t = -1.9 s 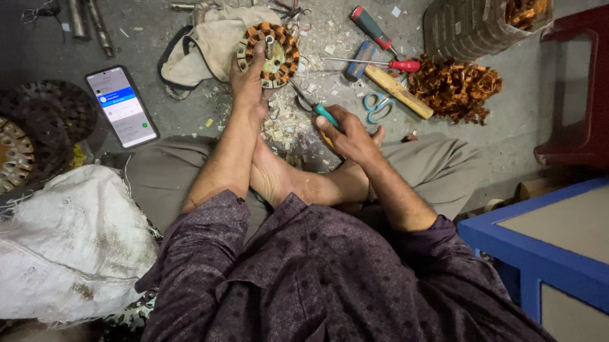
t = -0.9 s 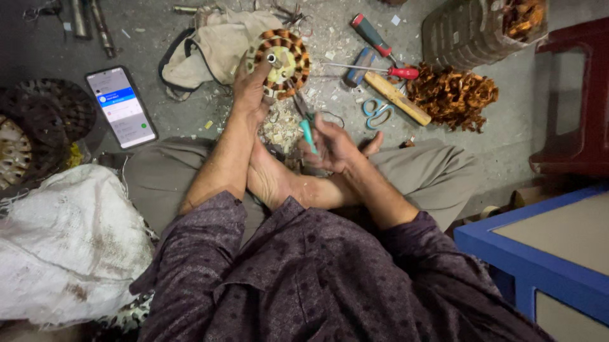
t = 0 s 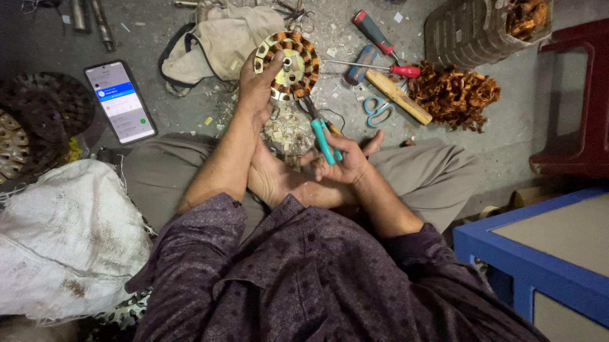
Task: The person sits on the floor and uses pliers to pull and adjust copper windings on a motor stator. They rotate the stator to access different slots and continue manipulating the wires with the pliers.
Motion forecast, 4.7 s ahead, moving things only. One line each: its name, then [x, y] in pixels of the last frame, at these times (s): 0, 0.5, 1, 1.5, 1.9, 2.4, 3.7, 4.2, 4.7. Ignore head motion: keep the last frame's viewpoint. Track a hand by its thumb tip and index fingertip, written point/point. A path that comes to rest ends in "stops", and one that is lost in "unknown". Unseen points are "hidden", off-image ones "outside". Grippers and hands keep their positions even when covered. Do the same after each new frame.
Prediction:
teal-handled pliers: [319, 128] [338, 129] [320, 113] [445, 100] [355, 111] [326, 112] [331, 124] [388, 114] [326, 113]
left hand: [283, 49]/[275, 41] [275, 48]/[267, 44] [282, 52]/[271, 43] [279, 53]/[270, 44] [274, 54]/[261, 41] [269, 43]/[257, 36] [293, 58]/[275, 47] [278, 54]/[266, 39] [269, 46]/[261, 38]
right hand: [328, 130]/[311, 136] [342, 144]/[333, 143] [317, 131]/[334, 126] [444, 99]/[421, 102] [349, 122]/[343, 122] [324, 124]/[332, 124] [327, 133]/[332, 131] [397, 110]/[371, 114] [324, 123]/[331, 127]

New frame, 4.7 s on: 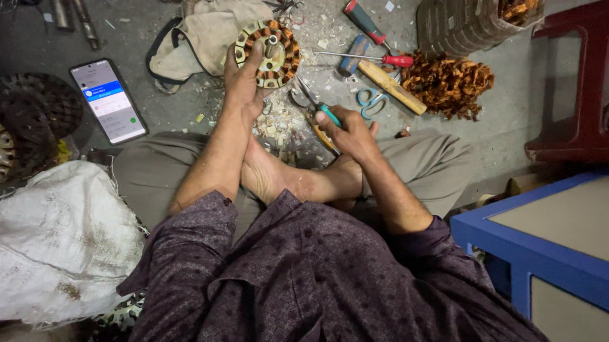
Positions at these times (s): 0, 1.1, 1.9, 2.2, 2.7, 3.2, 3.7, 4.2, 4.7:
motor stator with copper windings: [267, 54] [286, 58] [261, 53] [262, 53] [272, 57] [280, 63] [266, 56] [262, 51] [266, 54]
teal-handled pliers: [320, 106] [303, 112] [359, 112] [317, 108] [320, 105] [313, 108] [392, 102] [340, 105] [315, 106]
left hand: [259, 39]/[250, 32] [290, 56]/[269, 35] [255, 37]/[248, 25] [253, 36]/[247, 26] [269, 43]/[259, 31] [278, 47]/[267, 33] [267, 45]/[248, 32] [257, 39]/[248, 31] [262, 41]/[252, 35]
right hand: [318, 116]/[325, 120] [300, 122]/[313, 118] [365, 108]/[347, 113] [316, 121]/[319, 123] [316, 115]/[327, 118] [319, 107]/[311, 127] [388, 99]/[380, 103] [337, 113]/[327, 117] [312, 115]/[316, 122]

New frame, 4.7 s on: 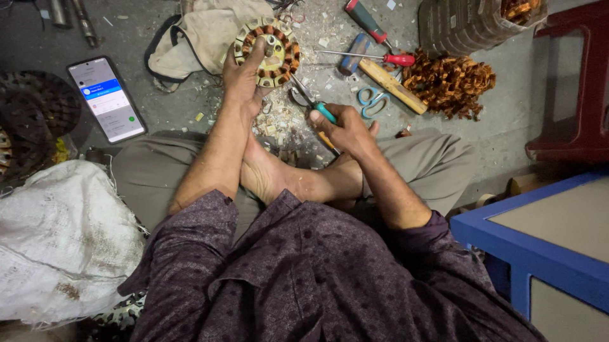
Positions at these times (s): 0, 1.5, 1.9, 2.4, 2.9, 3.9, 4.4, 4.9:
motor stator with copper windings: [266, 52] [266, 55] [268, 46] [263, 49] [268, 51] [286, 66] [299, 72] [263, 53]
teal-handled pliers: [315, 105] [354, 107] [381, 107] [316, 109] [316, 108] [313, 135] [325, 134] [426, 98]
left hand: [262, 39]/[252, 33] [269, 43]/[249, 33] [266, 43]/[251, 29] [256, 36]/[247, 28] [262, 38]/[251, 30] [281, 59]/[274, 32] [302, 62]/[288, 42] [259, 41]/[246, 30]
right hand: [312, 114]/[317, 121] [347, 119]/[347, 118] [389, 100]/[368, 102] [313, 122]/[317, 126] [314, 119]/[321, 130] [323, 123]/[323, 152] [325, 142]/[322, 154] [429, 101]/[413, 104]

